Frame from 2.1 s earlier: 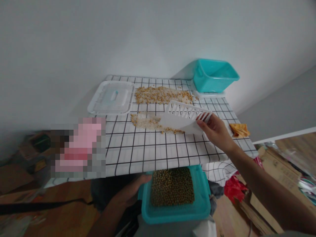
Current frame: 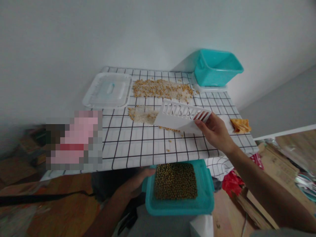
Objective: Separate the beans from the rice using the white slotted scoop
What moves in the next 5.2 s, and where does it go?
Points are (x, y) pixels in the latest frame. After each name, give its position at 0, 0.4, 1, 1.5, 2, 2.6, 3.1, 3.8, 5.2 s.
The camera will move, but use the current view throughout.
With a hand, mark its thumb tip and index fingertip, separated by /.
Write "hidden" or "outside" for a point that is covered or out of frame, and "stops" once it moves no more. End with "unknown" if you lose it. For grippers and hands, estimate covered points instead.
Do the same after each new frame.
white slotted scoop: (181, 117) (183, 125) (190, 131) (195, 150) (201, 122) (197, 132) (201, 153) (212, 121) (217, 141)
teal tub containing beans: (179, 186) (180, 181) (179, 181) (178, 180) (176, 182) (178, 182) (179, 180) (178, 181) (180, 180)
right hand: (197, 122)/(196, 118) (200, 130)/(196, 126) (205, 136)/(202, 131) (212, 151)/(209, 146) (216, 126)/(214, 121) (213, 135)/(210, 130) (218, 157)/(215, 151) (227, 127)/(225, 121) (229, 147)/(227, 141)

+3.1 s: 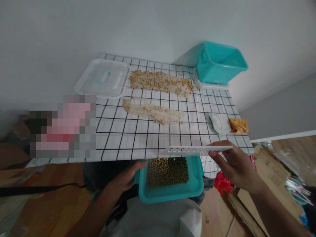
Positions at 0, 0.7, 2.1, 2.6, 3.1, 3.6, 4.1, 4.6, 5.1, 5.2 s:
white slotted scoop: (195, 151) (210, 119) (213, 140) (206, 152) (194, 124) (195, 111) (189, 104) (201, 110) (195, 137) (191, 141)
teal tub containing beans: (170, 176) (170, 177) (172, 176) (172, 176) (172, 178) (171, 179) (171, 179) (180, 175) stops
left hand: (150, 162)/(155, 163) (149, 161)/(155, 161) (152, 161)/(157, 161) (151, 161)/(157, 163) (151, 161)/(156, 163) (150, 161)/(156, 160) (151, 162)/(157, 162) (161, 160)/(165, 163) (160, 161)/(165, 161) (158, 163)/(164, 161)
right hand: (212, 156)/(210, 149) (224, 126)/(223, 120) (224, 147)/(223, 140) (222, 157)/(220, 150) (207, 130)/(205, 124) (209, 115)/(209, 110) (203, 108)/(203, 102) (217, 116)/(215, 110) (210, 142)/(207, 137) (208, 147)/(205, 141)

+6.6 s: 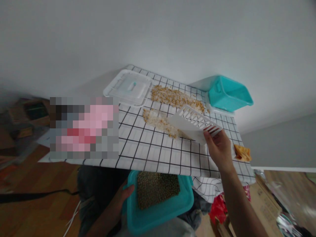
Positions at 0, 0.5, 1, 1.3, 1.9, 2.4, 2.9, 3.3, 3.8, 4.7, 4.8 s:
white slotted scoop: (193, 124) (191, 128) (191, 130) (192, 129) (190, 137) (192, 143) (193, 154) (188, 167) (204, 141) (192, 142) (191, 143)
teal tub containing beans: (159, 198) (161, 197) (160, 198) (161, 197) (162, 196) (163, 196) (163, 195) (163, 193) (162, 193) (164, 195) (164, 194)
left hand: (135, 183)/(141, 175) (137, 181)/(142, 173) (138, 179)/(143, 171) (139, 179)/(144, 170) (140, 180)/(146, 172) (141, 180)/(147, 174) (142, 179)/(149, 172) (141, 177)/(149, 172) (140, 178)/(146, 171) (144, 178)/(150, 170) (144, 177)/(151, 170)
right hand: (206, 132)/(205, 130) (204, 137)/(204, 134) (205, 140)/(205, 136) (205, 139)/(205, 136) (202, 145)/(203, 141) (206, 152)/(204, 148) (208, 165)/(206, 162) (203, 179)/(200, 172) (220, 154)/(222, 150) (207, 150)/(206, 147) (206, 152)/(205, 150)

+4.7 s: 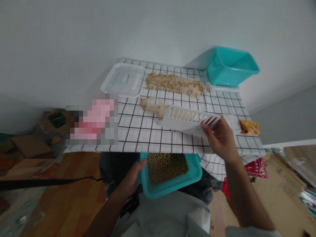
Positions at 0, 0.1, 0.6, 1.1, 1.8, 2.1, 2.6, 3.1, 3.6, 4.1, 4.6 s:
white slotted scoop: (189, 120) (188, 121) (187, 132) (184, 132) (174, 109) (174, 112) (172, 123) (171, 137) (192, 120) (194, 113) (195, 113)
left hand: (149, 159)/(155, 153) (149, 158)/(156, 153) (149, 159)/(156, 154) (145, 162)/(153, 157) (142, 164)/(148, 161) (142, 165)/(149, 159) (143, 161)/(150, 159) (143, 160)/(151, 160) (144, 160)/(152, 158) (146, 160)/(154, 157) (147, 160)/(155, 157)
right hand: (204, 125)/(204, 123) (203, 127)/(203, 125) (203, 138)/(203, 135) (200, 140)/(200, 137) (190, 114)/(191, 113) (189, 116)/(190, 114) (190, 127)/(189, 124) (189, 140)/(187, 138) (211, 129)/(211, 125) (210, 120)/(212, 119) (211, 120)/(212, 119)

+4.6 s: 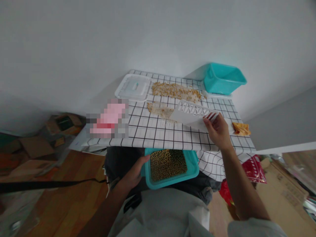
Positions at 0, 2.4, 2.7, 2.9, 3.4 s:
white slotted scoop: (193, 114) (183, 123) (178, 93) (171, 91) (157, 88)
teal tub containing beans: (171, 167) (160, 166) (150, 165) stops
left hand: (151, 156)/(158, 154) (139, 159)/(143, 156) (129, 160)/(131, 157) (128, 155)/(135, 155) (127, 154)/(134, 152)
right hand: (206, 120)/(207, 119) (198, 129)/(198, 126) (190, 94)/(189, 88) (182, 92)/(180, 87) (168, 86)/(164, 84)

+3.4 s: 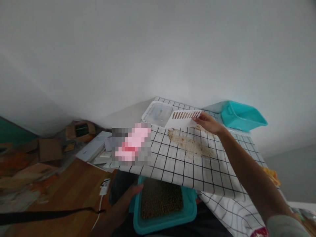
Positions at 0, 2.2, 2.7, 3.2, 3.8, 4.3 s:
white slotted scoop: (183, 119) (187, 144) (184, 147) (177, 156) (185, 167) (192, 124)
teal tub containing beans: (164, 204) (162, 200) (161, 200) (160, 200) (158, 200) (161, 202)
left hand: (144, 184)/(150, 181) (142, 186)/(143, 180) unknown
right hand: (194, 120)/(189, 116) (201, 151)/(198, 149) (197, 156)/(195, 152) (190, 163)/(187, 158) (199, 177)/(197, 170) (203, 127)/(201, 122)

